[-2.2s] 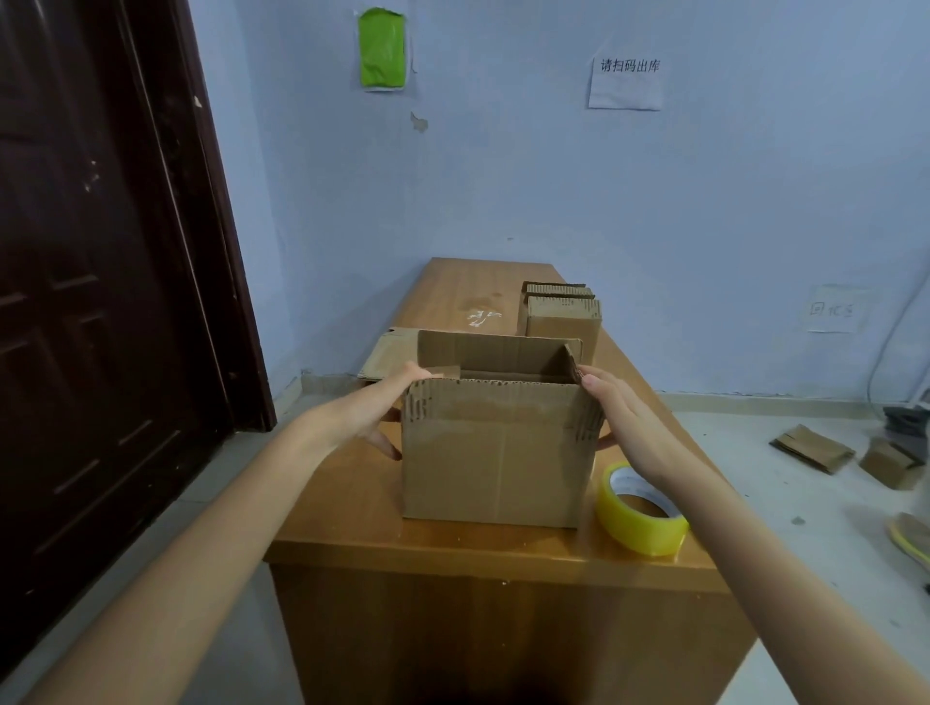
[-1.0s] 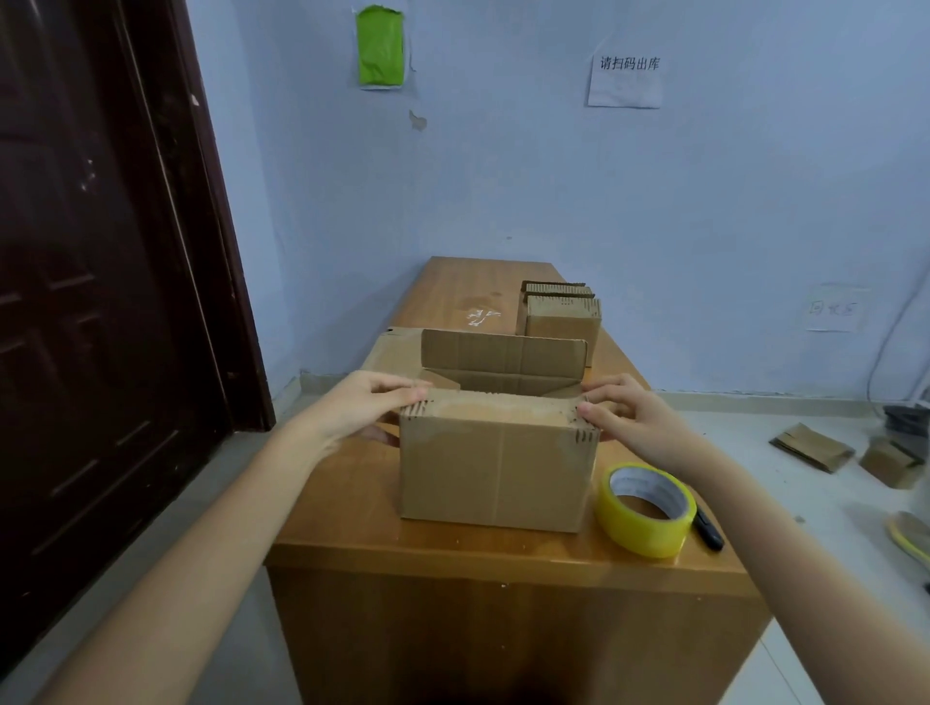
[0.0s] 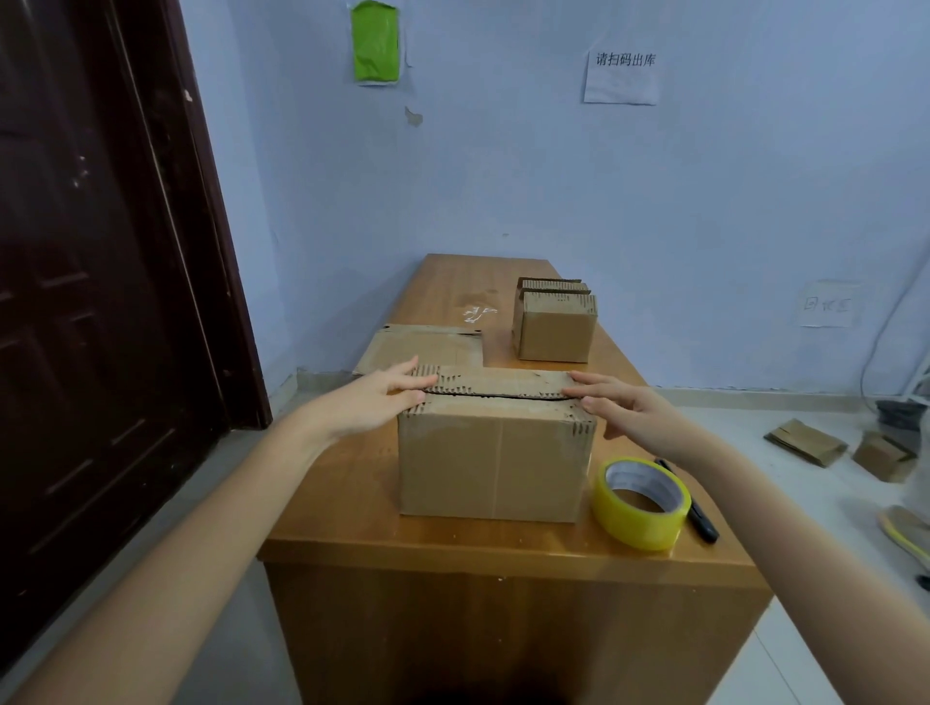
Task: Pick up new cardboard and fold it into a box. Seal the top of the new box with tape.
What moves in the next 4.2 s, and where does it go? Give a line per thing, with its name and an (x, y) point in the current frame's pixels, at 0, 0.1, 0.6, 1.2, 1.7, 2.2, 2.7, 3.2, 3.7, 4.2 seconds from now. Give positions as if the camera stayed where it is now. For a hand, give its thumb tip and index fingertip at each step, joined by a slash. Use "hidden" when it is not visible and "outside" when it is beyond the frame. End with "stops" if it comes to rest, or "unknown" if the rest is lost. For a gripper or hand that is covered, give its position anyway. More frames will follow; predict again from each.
yellow tape roll: (641, 503) (641, 503) (639, 503) (650, 384) (449, 311) (460, 329) (456, 329) (458, 326) (456, 326) (429, 341)
left hand: (427, 389)/(445, 372) (427, 388)/(444, 372) (429, 385)/(446, 368) (427, 383)/(446, 368) (422, 385)/(439, 367) (396, 333)/(412, 331) (414, 328)/(434, 340) (416, 331)/(431, 343) (416, 332)/(420, 342) (381, 377)/(391, 361)
right hand: (584, 398)/(560, 389) (581, 394)/(558, 389) (610, 509)/(628, 432) (623, 401)/(646, 331) (466, 285)/(449, 303) (479, 294)/(455, 312) (473, 293)/(447, 311) (476, 291)/(450, 309) (478, 290)/(446, 312) (438, 334)/(443, 338)

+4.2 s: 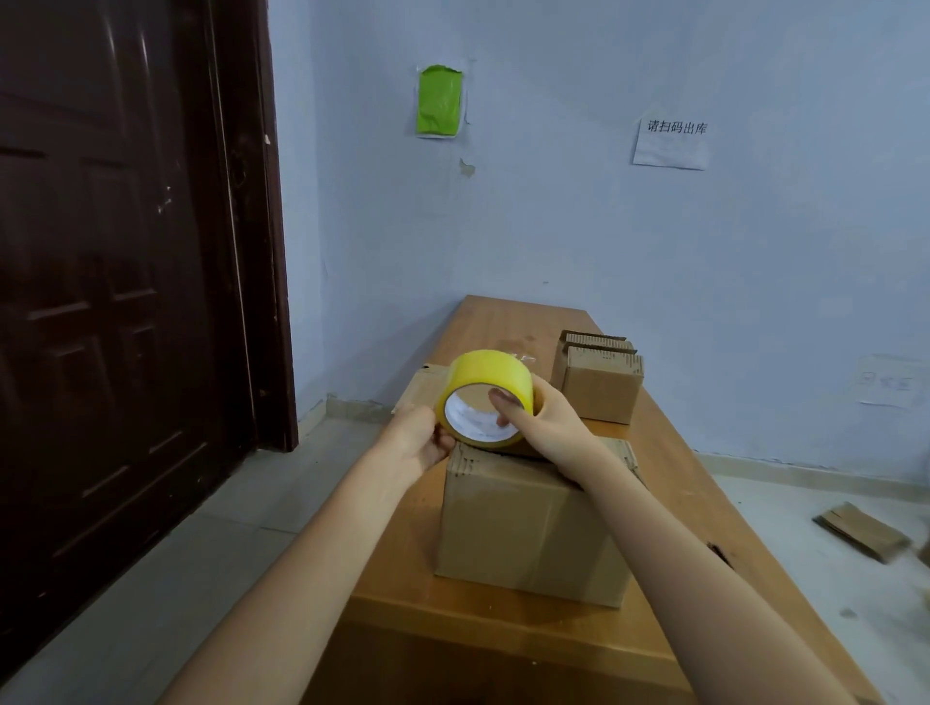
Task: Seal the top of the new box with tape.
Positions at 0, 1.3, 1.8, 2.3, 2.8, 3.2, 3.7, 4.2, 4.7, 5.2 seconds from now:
yellow tape roll: (487, 400) (503, 409) (504, 409) (502, 409) (504, 408) (510, 411) (521, 411) (519, 413) (523, 416) (529, 415)
left hand: (427, 425)/(441, 411) (451, 443)/(457, 467) (469, 438)/(465, 422) (500, 463)/(469, 432) (493, 454)/(465, 433) (496, 459)/(473, 423) (503, 453)/(477, 397) (498, 449)/(491, 434) (495, 449)/(480, 455) (495, 451)/(483, 445)
right hand: (493, 391)/(495, 394) (512, 398)/(519, 401) (517, 404)/(519, 403) (516, 400)/(521, 402) (522, 409)/(525, 403) (527, 399)/(529, 385) (523, 439)/(526, 396) (526, 412)/(542, 412) (545, 409)/(549, 407) (530, 434)/(540, 401)

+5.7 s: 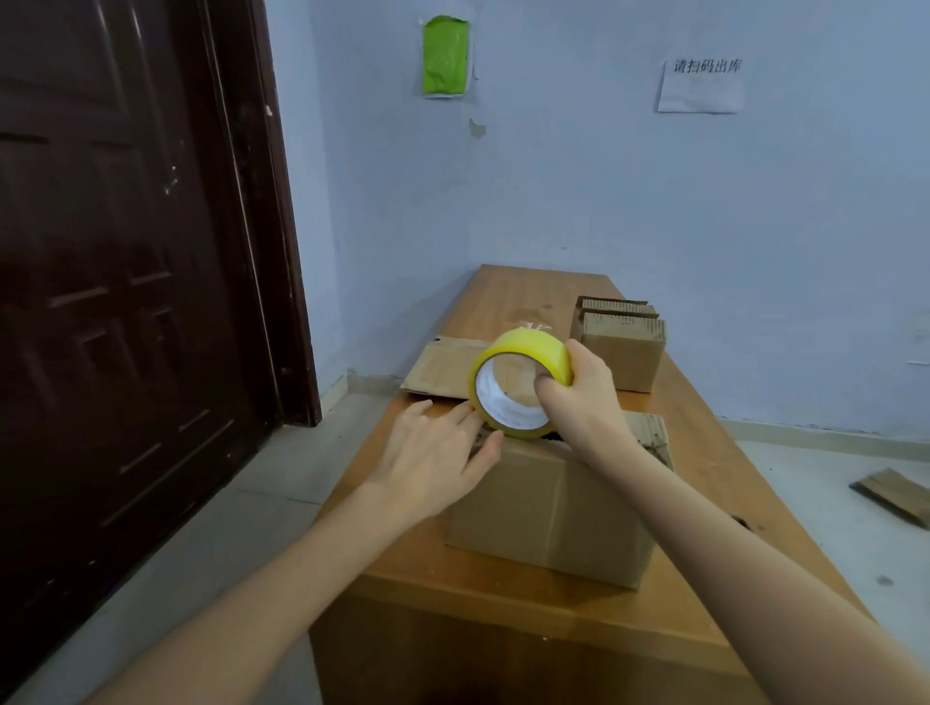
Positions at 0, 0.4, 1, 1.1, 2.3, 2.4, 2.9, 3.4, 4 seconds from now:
large brown cardboard box: (552, 499) (555, 499) (572, 498) (570, 497) (540, 490) (540, 487) (535, 480) (526, 477) (521, 474)
yellow tape roll: (520, 382) (536, 389) (610, 403) (608, 402) (591, 398) (591, 390) (587, 387) (594, 390) (594, 390)
left hand: (496, 427)/(470, 443) (507, 431)/(496, 393) (514, 431)/(504, 395) (514, 432)/(505, 393) (558, 454)/(532, 384) (558, 450)/(530, 381) (577, 451)/(539, 380) (567, 447)/(540, 380) (585, 461)/(547, 390)
right hand: (545, 376)/(554, 376) (565, 378)/(582, 379) (632, 392)/(640, 387) (627, 390)/(633, 384) (615, 384)/(637, 363) (605, 383)/(620, 369) (618, 391)/(615, 336) (610, 389)/(632, 368) (625, 398)/(632, 352)

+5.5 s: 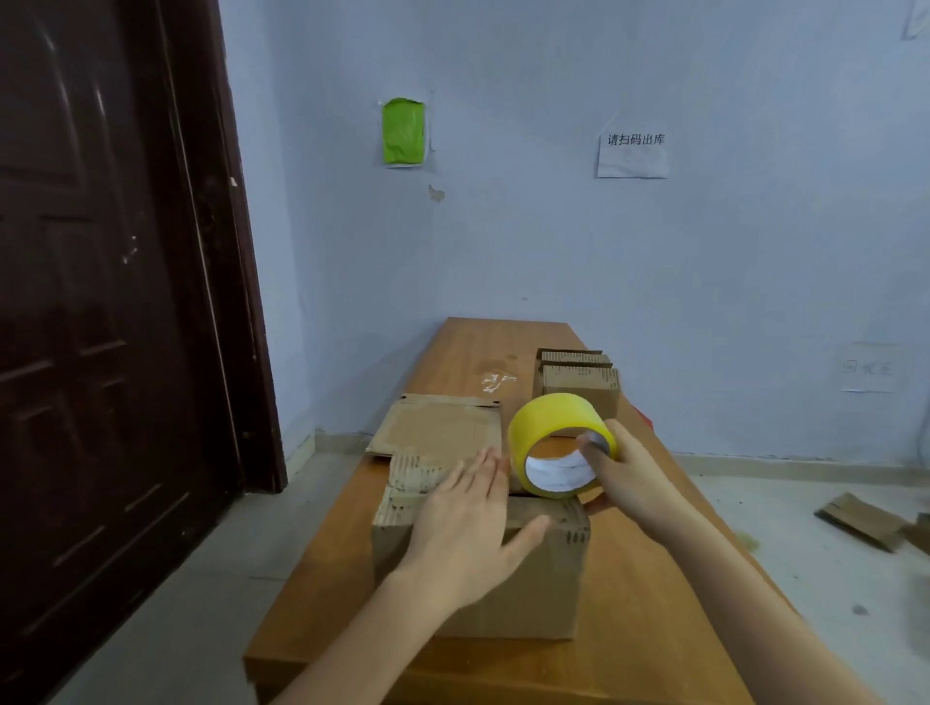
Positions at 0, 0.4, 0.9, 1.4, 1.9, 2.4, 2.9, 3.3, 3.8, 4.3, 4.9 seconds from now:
large brown cardboard box: (481, 549) (474, 550) (469, 549) (462, 546) (462, 548) (459, 546) (452, 542) (448, 540) stops
yellow tape roll: (561, 445) (571, 450) (591, 457) (598, 466) (602, 467) (620, 495) (608, 506) (608, 511) (612, 511) (679, 539) (637, 579)
left hand: (555, 518)/(511, 436) (543, 517)/(507, 437) (536, 513)/(504, 436) (526, 512)/(496, 433) (525, 510)/(489, 442) (522, 510)/(487, 444) (582, 522)/(560, 452) (569, 520)/(560, 450) (573, 519)/(565, 445) (571, 516)/(575, 450) (570, 518)/(553, 437)
right hand: (580, 434)/(581, 449) (592, 438)/(586, 440) (598, 463)/(606, 442) (583, 470)/(582, 466) (613, 458)/(609, 459) (636, 477)/(637, 482) (617, 503)/(612, 511) (595, 524)/(602, 510) (619, 489)/(620, 496) (665, 511)/(666, 511) (604, 494)/(606, 462)

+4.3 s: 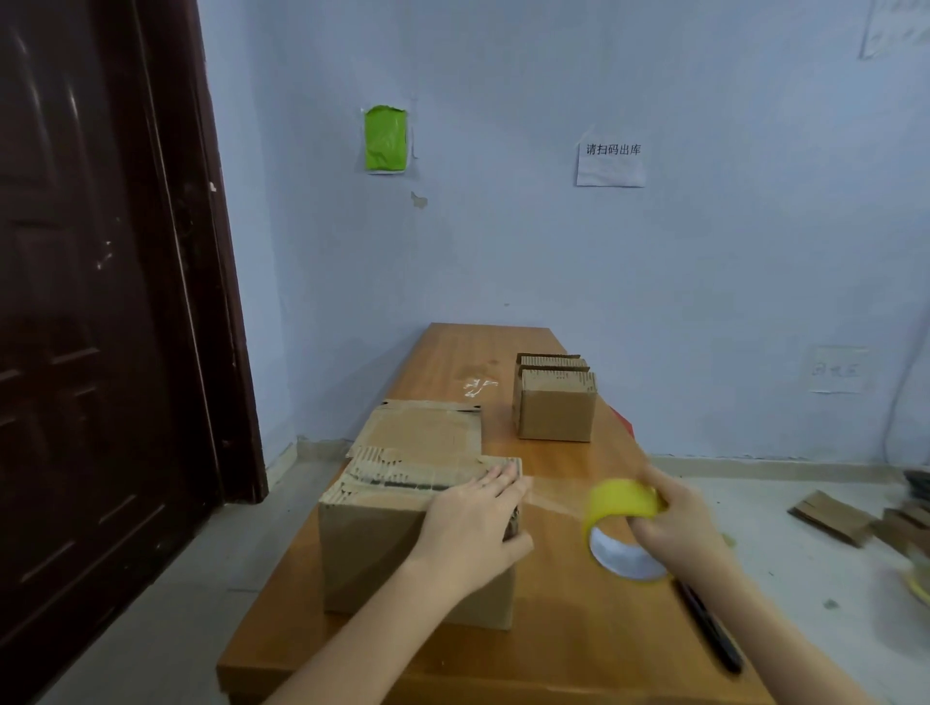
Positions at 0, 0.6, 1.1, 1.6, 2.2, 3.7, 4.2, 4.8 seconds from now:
yellow tape roll: (628, 531) (582, 566) stops
black utility knife: (708, 627) (708, 627) (708, 627) (708, 627) (708, 627) (564, 484) (549, 500) (568, 508)
left hand: (542, 516)/(546, 452) (541, 518)/(525, 440) (520, 519)/(526, 443) (527, 535)/(526, 442) (532, 551)/(526, 441) (489, 533)/(486, 462) (408, 532)/(401, 455) (509, 494)/(501, 436)
right hand: (632, 510)/(633, 510) (574, 494)/(577, 464) (511, 490)/(515, 463) (516, 505)/(520, 482) (510, 503)/(507, 475) (576, 492)/(563, 509) (556, 516)/(552, 495) (568, 504)/(554, 488)

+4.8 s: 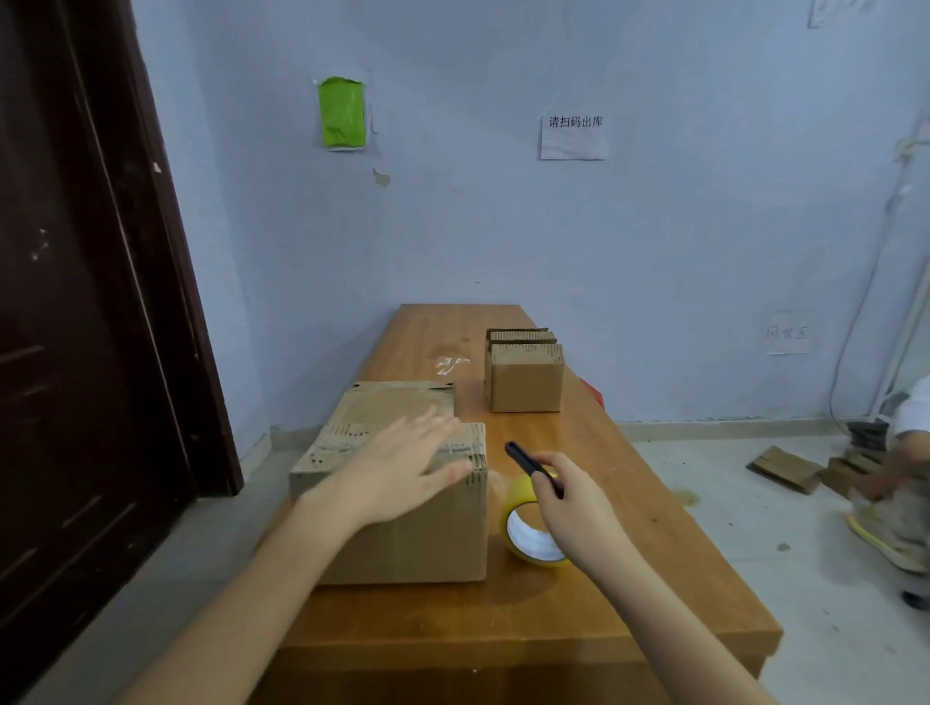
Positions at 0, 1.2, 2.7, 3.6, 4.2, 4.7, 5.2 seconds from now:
yellow tape roll: (536, 520) (536, 520) (536, 520) (536, 520) (531, 539) (573, 570) (595, 534)
black utility knife: (533, 468) (522, 484) (634, 513) hidden hidden hidden (642, 546)
left hand: (477, 460)/(469, 406) (489, 504)/(485, 415) (488, 504)/(484, 414) (485, 504)/(486, 410) (491, 504)/(489, 417) (491, 505)/(489, 419) (502, 500)/(491, 450)
right hand: (535, 466)/(522, 452) (529, 483)/(533, 520) (644, 523)/(653, 528) (494, 463)/(498, 446) (506, 485)/(512, 496) (533, 506)/(538, 514) (529, 482)/(529, 487)

